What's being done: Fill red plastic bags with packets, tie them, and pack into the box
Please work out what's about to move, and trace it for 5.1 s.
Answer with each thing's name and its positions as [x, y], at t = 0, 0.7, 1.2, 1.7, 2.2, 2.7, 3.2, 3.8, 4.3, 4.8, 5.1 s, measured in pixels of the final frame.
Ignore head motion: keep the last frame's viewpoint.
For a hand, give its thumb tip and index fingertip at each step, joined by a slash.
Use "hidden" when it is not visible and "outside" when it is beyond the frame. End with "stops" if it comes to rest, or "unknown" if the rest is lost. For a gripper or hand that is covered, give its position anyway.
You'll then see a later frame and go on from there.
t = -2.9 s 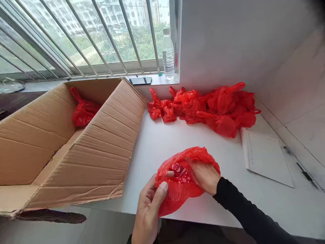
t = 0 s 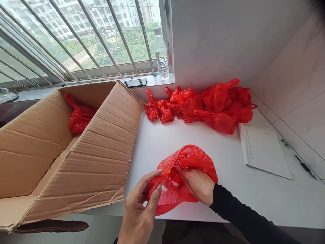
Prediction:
red plastic bag of packets: [184, 176] [186, 173] [186, 173] [184, 174] [193, 166] [193, 197] [188, 197] [184, 195] [184, 195] [185, 193] [187, 193]
left hand: [161, 186]/[161, 170] [169, 180]/[169, 166] [171, 180]/[165, 163] [153, 186]/[151, 198] [157, 170]/[159, 155] [192, 172]/[199, 180] [179, 166]/[193, 174] [185, 174]/[186, 172] [192, 181]/[191, 171] [193, 181]/[189, 170] [188, 186]/[191, 180]
right hand: [182, 178]/[176, 172] [194, 165]/[190, 166] [200, 167]/[195, 166] [217, 147]/[216, 141] [235, 154]/[232, 147] unknown

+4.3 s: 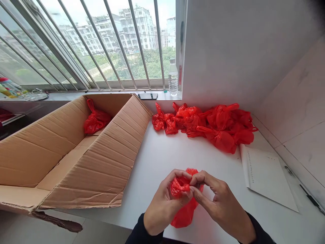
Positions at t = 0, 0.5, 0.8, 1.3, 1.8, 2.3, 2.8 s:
red plastic bag of packets: [184, 202] [184, 201] [186, 201] [192, 201] [191, 194] [190, 198] [188, 197]
left hand: [192, 188]/[191, 180] [193, 189]/[189, 179] [188, 196]/[191, 189] [184, 194]/[192, 181] [164, 208]/[169, 187] [186, 204]/[188, 185] [185, 205]/[190, 189]
right hand: [193, 188]/[193, 191] [192, 189]/[191, 192] [194, 172]/[183, 171] [189, 178]/[182, 179] [214, 171]/[211, 171] [193, 195]/[188, 179] [202, 184]/[198, 183]

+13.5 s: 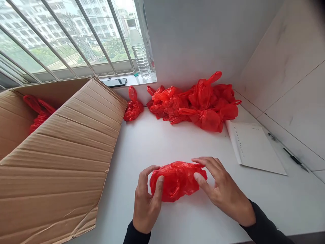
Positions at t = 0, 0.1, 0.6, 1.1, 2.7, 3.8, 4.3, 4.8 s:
red plastic bag of packets: [178, 181] [178, 181] [177, 174] [178, 173] [183, 184] [184, 188] [185, 187] [183, 185]
left hand: [161, 177]/[159, 169] [166, 179]/[166, 173] [162, 174]/[159, 163] [145, 174]/[145, 173] [154, 200]/[153, 178] [151, 193]/[141, 172] unknown
right hand: [196, 173]/[191, 164] [191, 173]/[188, 168] [198, 168]/[197, 162] [205, 175]/[200, 161] [192, 174]/[182, 172] [187, 173]/[188, 180] [175, 183]/[171, 178] [170, 179]/[168, 183]

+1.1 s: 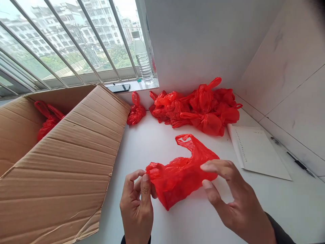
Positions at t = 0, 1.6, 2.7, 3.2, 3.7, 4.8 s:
red plastic bag of packets: [180, 176] [186, 188] [186, 192] [188, 191] [185, 189] [187, 188]
left hand: [148, 177]/[148, 176] [157, 203]/[156, 181] [154, 196]/[144, 175] unknown
right hand: [206, 179]/[202, 165] [194, 178]/[185, 176] [189, 177]/[190, 184] [177, 187]/[174, 182] [172, 183]/[170, 187] [188, 176]/[180, 172]

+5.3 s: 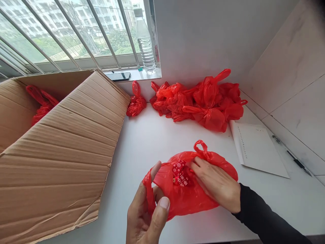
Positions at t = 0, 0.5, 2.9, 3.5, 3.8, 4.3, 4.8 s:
red plastic bag of packets: [191, 183] [191, 179] [164, 220] [171, 213] [172, 209] [170, 196] [168, 189]
left hand: [165, 192]/[155, 169] [165, 189]/[155, 168] [163, 202]/[169, 206] [160, 192]/[171, 181] [154, 198]/[163, 176] [156, 213]/[151, 179] [162, 195]/[165, 178]
right hand: [198, 175]/[190, 176] [197, 164]/[193, 162] unknown

